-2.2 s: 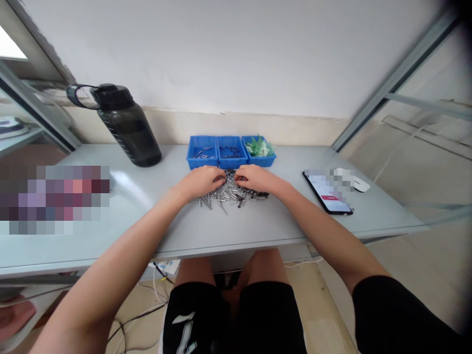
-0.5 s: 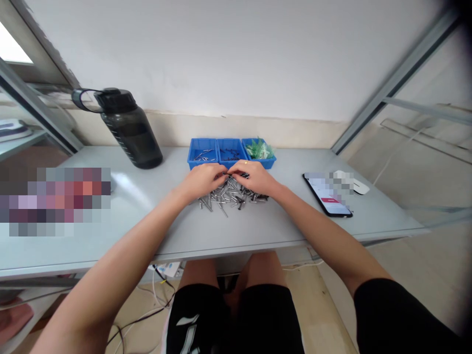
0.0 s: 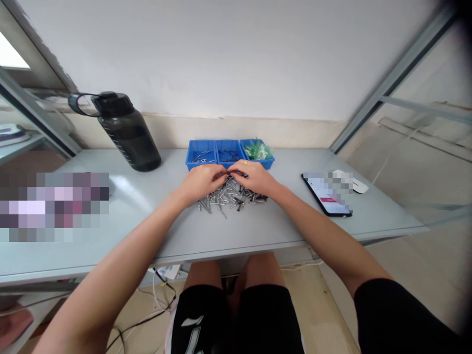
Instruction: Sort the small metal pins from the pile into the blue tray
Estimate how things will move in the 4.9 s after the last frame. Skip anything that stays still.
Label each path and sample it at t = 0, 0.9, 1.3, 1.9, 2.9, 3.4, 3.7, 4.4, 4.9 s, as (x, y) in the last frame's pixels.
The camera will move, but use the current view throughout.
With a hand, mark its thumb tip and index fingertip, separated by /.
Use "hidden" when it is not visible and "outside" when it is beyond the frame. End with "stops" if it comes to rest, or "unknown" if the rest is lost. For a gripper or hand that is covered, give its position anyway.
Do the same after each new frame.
right hand: (234, 174)/(228, 174) (234, 175)/(230, 176) (234, 174)/(231, 176) (233, 176)/(230, 177) (233, 174)/(230, 176) (231, 178)/(232, 182) (233, 174)/(229, 173) stops

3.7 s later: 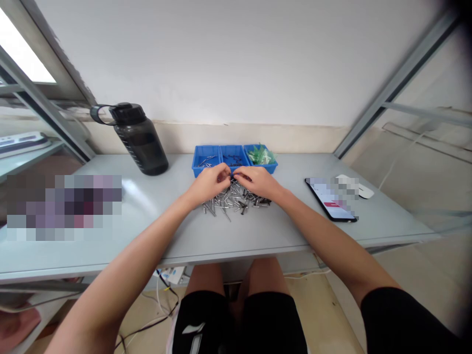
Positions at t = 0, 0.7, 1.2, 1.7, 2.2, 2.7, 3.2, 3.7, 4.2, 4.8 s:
right hand: (236, 178)/(232, 177) (237, 178)/(234, 178) (237, 178)/(235, 178) (236, 179)/(234, 178) (236, 176)/(232, 172) (239, 173)/(236, 174) (238, 181)/(235, 177) (239, 182)/(238, 182) (242, 172)/(238, 165) (238, 187)/(234, 186)

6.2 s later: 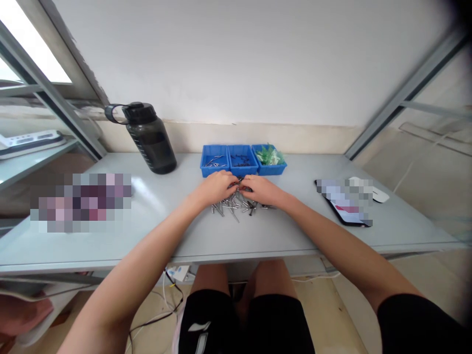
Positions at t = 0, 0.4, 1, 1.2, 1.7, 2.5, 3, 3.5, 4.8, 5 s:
right hand: (241, 191)/(241, 193) (246, 186)/(243, 187) (242, 186)/(238, 185) (244, 184)/(240, 183) (245, 182)/(243, 183) stops

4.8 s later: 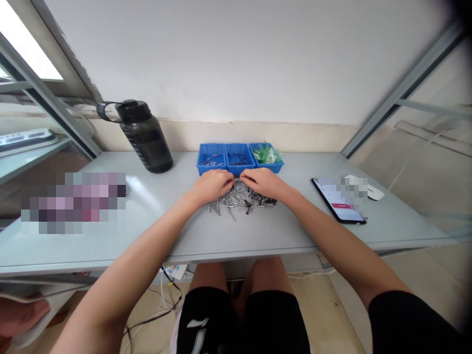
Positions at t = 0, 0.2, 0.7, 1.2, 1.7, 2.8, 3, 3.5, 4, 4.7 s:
left hand: (232, 182)/(231, 186) (232, 182)/(231, 186) (232, 178)/(232, 181) (234, 178)/(235, 180) (236, 174)/(236, 174) (235, 175)/(235, 176) (234, 176)/(235, 177) (235, 176)/(235, 178) (232, 175)/(231, 177) (231, 175)/(230, 177)

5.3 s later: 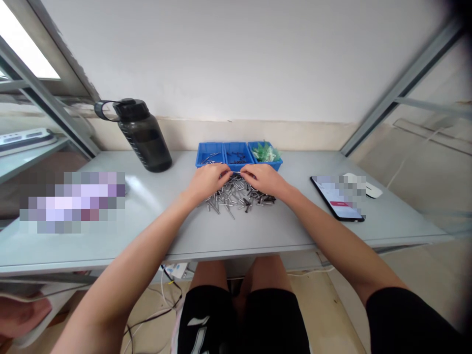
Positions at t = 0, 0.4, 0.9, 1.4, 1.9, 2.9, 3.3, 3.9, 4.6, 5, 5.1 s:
left hand: (230, 174)/(230, 176) (230, 174)/(230, 176) (230, 175)/(230, 177) (230, 175)/(230, 177) (231, 175)/(230, 178) (231, 175)/(230, 177) (230, 175)/(230, 178) (238, 174)/(239, 174) (234, 175)/(235, 175) stops
right hand: (242, 176)/(240, 178) (242, 176)/(240, 178) (242, 176)/(240, 178) (242, 176)/(240, 178) (242, 176)/(240, 178) (243, 176)/(240, 178) (243, 176)/(240, 178) (240, 177)/(241, 181) (240, 178)/(241, 182) (248, 186)/(248, 180) (248, 182)/(248, 179)

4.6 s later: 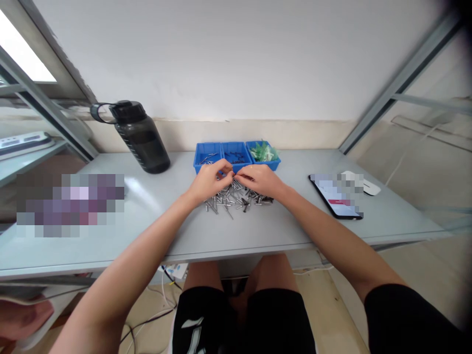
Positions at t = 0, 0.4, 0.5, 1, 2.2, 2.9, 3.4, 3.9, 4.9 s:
small silver metal pin: (234, 174) (234, 174) (234, 176) (236, 171) (236, 169) (234, 167) (236, 165) (237, 170) (236, 171)
right hand: (237, 177)/(239, 182) (246, 186)/(246, 179) (246, 182)/(245, 178) (257, 150)/(254, 150) (239, 172)/(236, 174) (242, 167)/(240, 171) (239, 172)/(237, 174) (237, 176)/(238, 180) (240, 171)/(237, 173)

